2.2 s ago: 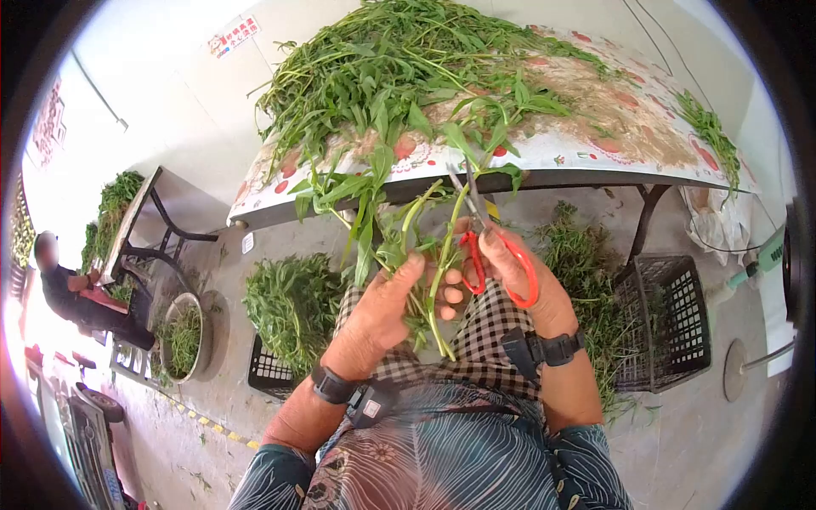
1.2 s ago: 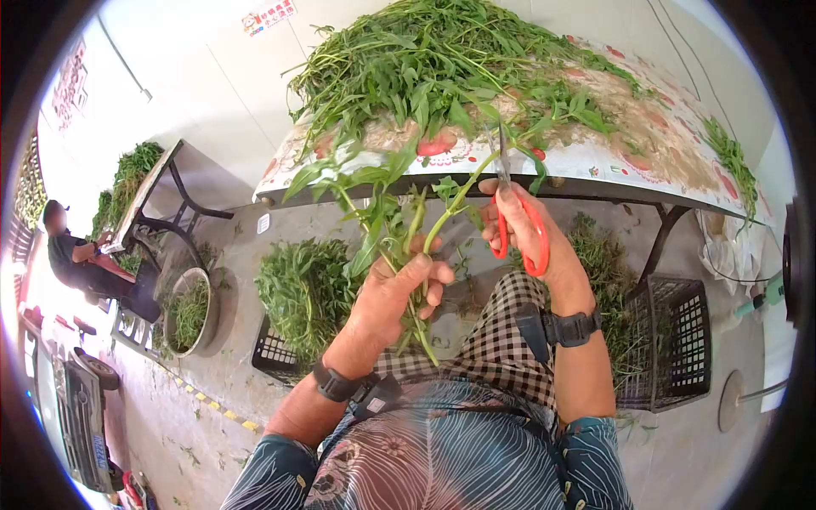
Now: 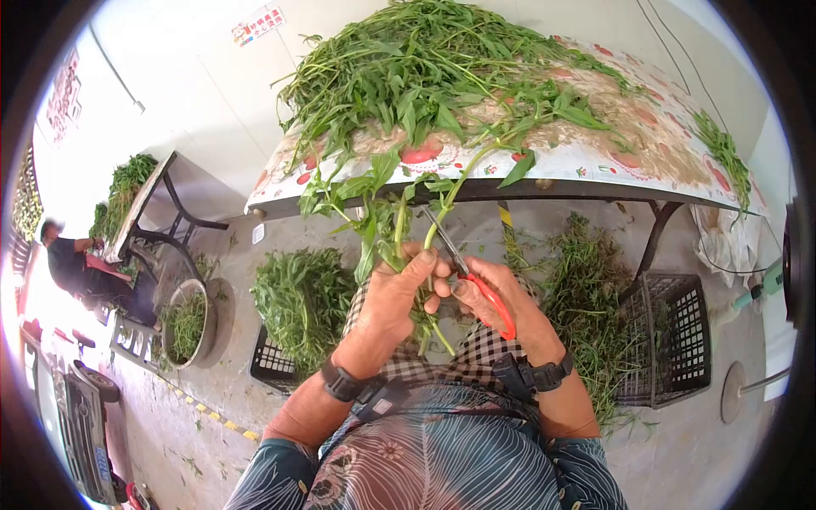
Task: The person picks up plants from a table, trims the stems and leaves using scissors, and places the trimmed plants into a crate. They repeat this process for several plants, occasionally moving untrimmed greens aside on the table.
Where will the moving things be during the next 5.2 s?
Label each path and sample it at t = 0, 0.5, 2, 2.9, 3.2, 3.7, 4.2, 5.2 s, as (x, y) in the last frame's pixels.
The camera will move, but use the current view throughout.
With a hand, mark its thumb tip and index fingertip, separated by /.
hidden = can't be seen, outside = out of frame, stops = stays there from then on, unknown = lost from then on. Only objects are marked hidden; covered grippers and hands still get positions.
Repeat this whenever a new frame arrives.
red-handled scissors: (472, 277) (513, 290) (500, 289) (496, 283) (495, 283) (492, 280) (491, 280) (405, 288)
bunch of leafy green shoots: (386, 237) (318, 207) (246, 218) (283, 313) (284, 319) (278, 314) (276, 313) (273, 301)
long branching green stem: (459, 182) (484, 156) stops
left hand: (426, 253)/(430, 254) (361, 242)/(367, 232) (270, 249)/(284, 255) (287, 337)/(286, 317) (279, 326)/(284, 321) (277, 321)/(282, 319) (273, 319)/(278, 316) (265, 303)/(275, 299)
right hand: (455, 287)/(443, 275) (515, 301)/(493, 286) (502, 288)/(489, 286) (492, 277)/(485, 278) (490, 275)/(485, 278) (488, 273)/(483, 277) (488, 271)/(483, 276) (396, 288)/(396, 289)

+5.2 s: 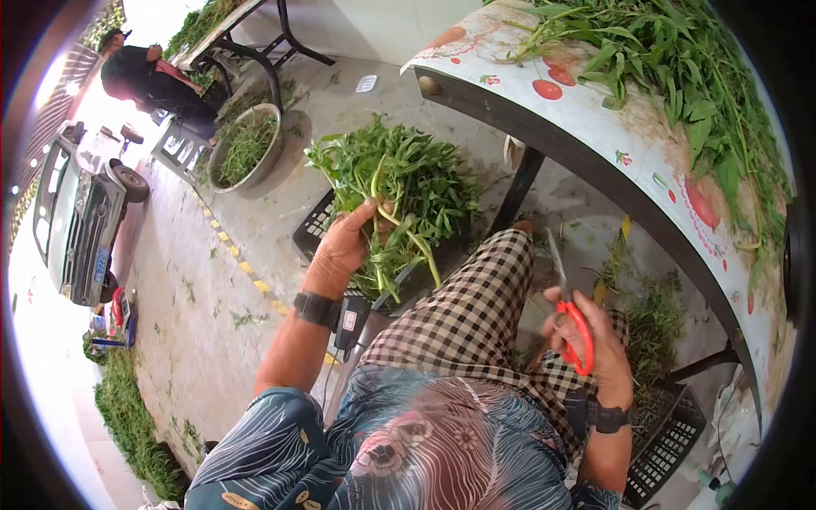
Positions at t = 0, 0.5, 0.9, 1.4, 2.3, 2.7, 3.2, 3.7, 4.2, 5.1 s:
red-handled scissors: (569, 309) (502, 287) (499, 282) (629, 321) (622, 313) (622, 312) (630, 317) (710, 329) hidden hidden
bunch of leafy green shoots: (380, 204) (430, 225) (424, 221) (306, 187) (375, 166) (371, 166) hidden hidden hidden hidden
long branching green stem: hidden hidden hidden hidden hidden hidden hidden (736, 228) (736, 228) (764, 203)
left hand: (369, 202)/(383, 200) (439, 224)/(453, 223) (442, 229)/(456, 231) (325, 203)/(329, 205) (391, 193)/(381, 192) (373, 203)/(364, 194) (462, 200)/(467, 209) unknown
right hand: (565, 308)/(553, 295) (486, 296)/(489, 270) (483, 292)/(484, 270) (629, 315)/(624, 303) (622, 309)/(616, 302) stops

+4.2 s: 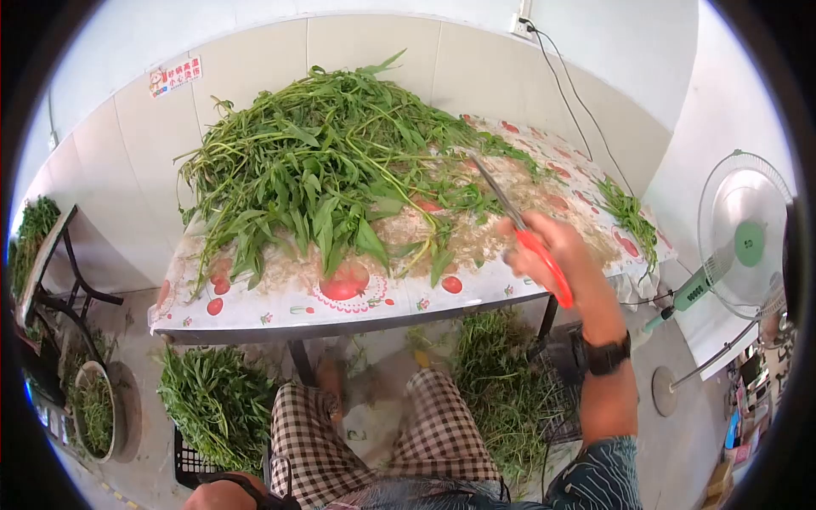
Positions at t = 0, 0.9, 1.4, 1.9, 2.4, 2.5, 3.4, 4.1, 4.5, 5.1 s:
red-handled scissors: (527, 238) (427, 134) (461, 94) (393, 113) (428, 154) (415, 192) (438, 387) (450, 379) (477, 351) (478, 357)
long branching green stem: (430, 240) (450, 191) (460, 164) (327, 151) (322, 180) (309, 202) (253, 283) (393, 289) (431, 301) (432, 301)
thin curved green stem: (383, 172) hidden hidden (408, 253) (397, 257) (393, 263) (406, 285) stops
right hand: (512, 256)/(507, 236) (426, 131)/(424, 119) (443, 109)/(442, 81) (375, 136)/(373, 102) (407, 168)/(396, 126) (409, 208)/(388, 168) (422, 445)/(398, 365) (427, 401)/(421, 358) (468, 363)/(445, 337) (501, 380)/(447, 342)

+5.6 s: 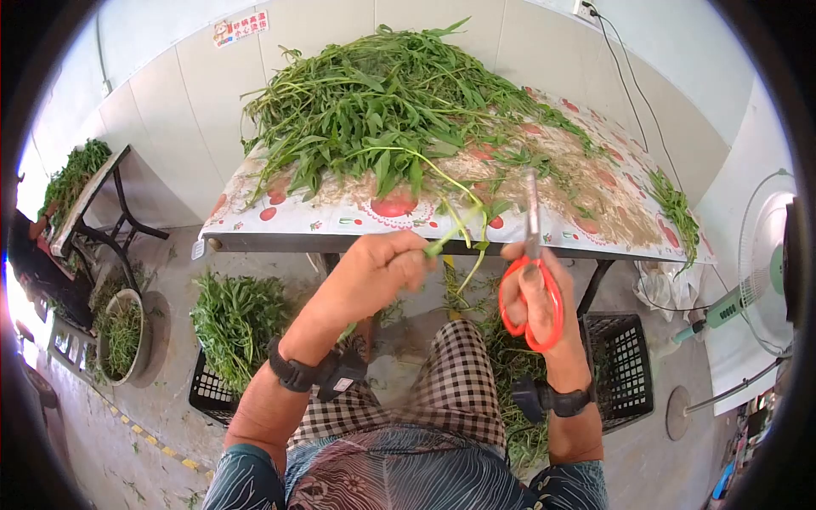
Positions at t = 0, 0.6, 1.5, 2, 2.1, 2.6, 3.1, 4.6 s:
red-handled scissors: (533, 266) (552, 249) (537, 287) (450, 316) (452, 320) (495, 246) (566, 248) (510, 98)
thin curved green stem: (453, 182) (475, 156) (386, 220) (454, 267) (457, 267) hidden hidden hidden
small bunch of green shoots: (427, 252) (355, 250) (347, 274) (413, 306) (416, 306) (364, 283) (352, 271) (366, 184)
left hand: (424, 254)/(429, 263) (364, 255)/(375, 266) (354, 264)/(369, 267) (419, 310)/(434, 310) (421, 311)/(435, 315) (371, 283)/(383, 288) (357, 268)/(371, 276) (368, 191)/(370, 191)
right hand: (524, 265)/(509, 260) (521, 248)/(537, 227) (542, 306)/(510, 275) (437, 331)/(435, 292) (444, 328)/(432, 301) (477, 253)/(496, 216) (568, 244)/(570, 227) (505, 90)/(501, 77)

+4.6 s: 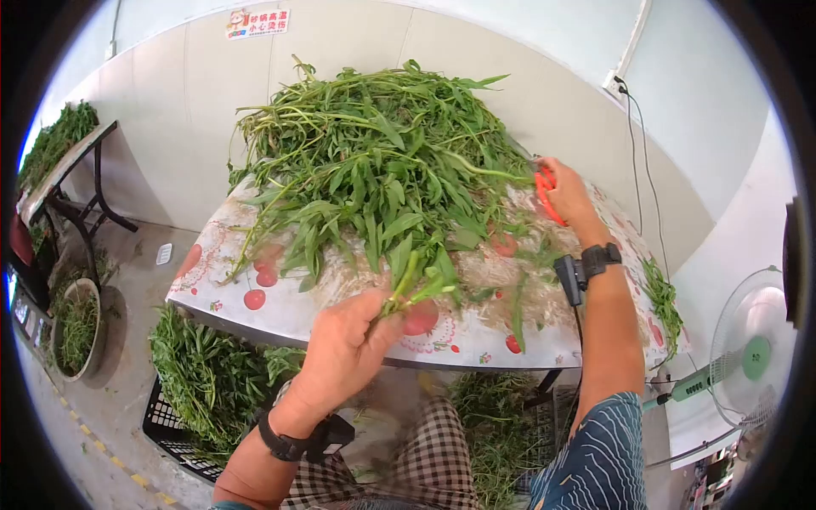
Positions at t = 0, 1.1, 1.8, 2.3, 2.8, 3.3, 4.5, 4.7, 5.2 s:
red-handled scissors: (544, 189) (711, 272) (626, 358) (570, 353) (570, 369) (604, 372) (572, 304) (604, 341) (465, 437)
small bunch of green shoots: (393, 303) (366, 303) (358, 410) (302, 440) (277, 479) (340, 424) (380, 409) (370, 397) (371, 423)
long leafy green stalk: (491, 173) (594, 207) (496, 432) (450, 449) (452, 460) (472, 415) (437, 332) (434, 318) (447, 338)
left hand: (396, 315)/(396, 311) (380, 307)/(398, 311) (368, 418)/(399, 388) (317, 448)/(329, 445) (288, 485)/(310, 470) (363, 429)/(380, 422) (399, 404)/(404, 400) (387, 393)/(393, 390) (396, 422)/(393, 414)
right hand: (542, 180)/(539, 163) (724, 256)/(722, 237) (625, 368)/(595, 326) (562, 354)/(542, 324) (557, 370)/(544, 343) (609, 358)/(597, 331) (563, 306)/(558, 304) (601, 349)/(584, 324) (456, 468)/(447, 417)

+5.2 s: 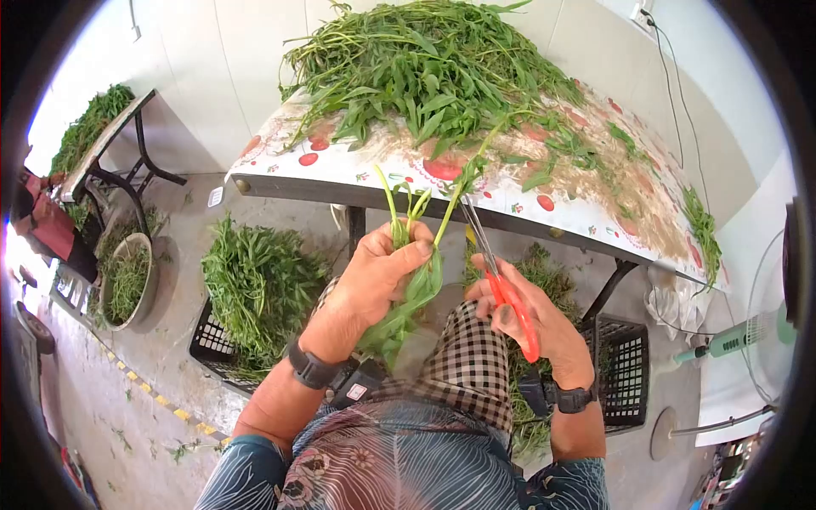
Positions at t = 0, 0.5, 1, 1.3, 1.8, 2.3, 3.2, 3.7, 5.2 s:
red-handled scissors: (498, 280) (484, 264) (490, 293) (530, 293) (533, 280) (512, 281) (511, 284) (504, 290) (525, 322)
small bunch of green shoots: (404, 249) (414, 255) (400, 243) (442, 204) (433, 264) (386, 320) (304, 325) (282, 327) (278, 326)
long leafy green stalk: (474, 166) (484, 170) (488, 157) (488, 157) (504, 182) (489, 219) (458, 229) (443, 228) (395, 308)
left hand: (428, 245)/(427, 241) (439, 258)/(439, 252) (411, 230)/(424, 234) (469, 212)/(455, 181) (447, 282)/(451, 246) (414, 336)/(414, 311) (337, 343)/(330, 325) (303, 341)/(308, 322) (307, 333)/(303, 318)
right hand: (488, 312)/(481, 263) (479, 282)/(463, 251) (496, 283)/(471, 286) (551, 319)/(506, 287) (545, 292)/(511, 266) (517, 300)/(490, 271) (515, 280)/(486, 270) (504, 287)/(480, 280) (533, 326)/(504, 325)

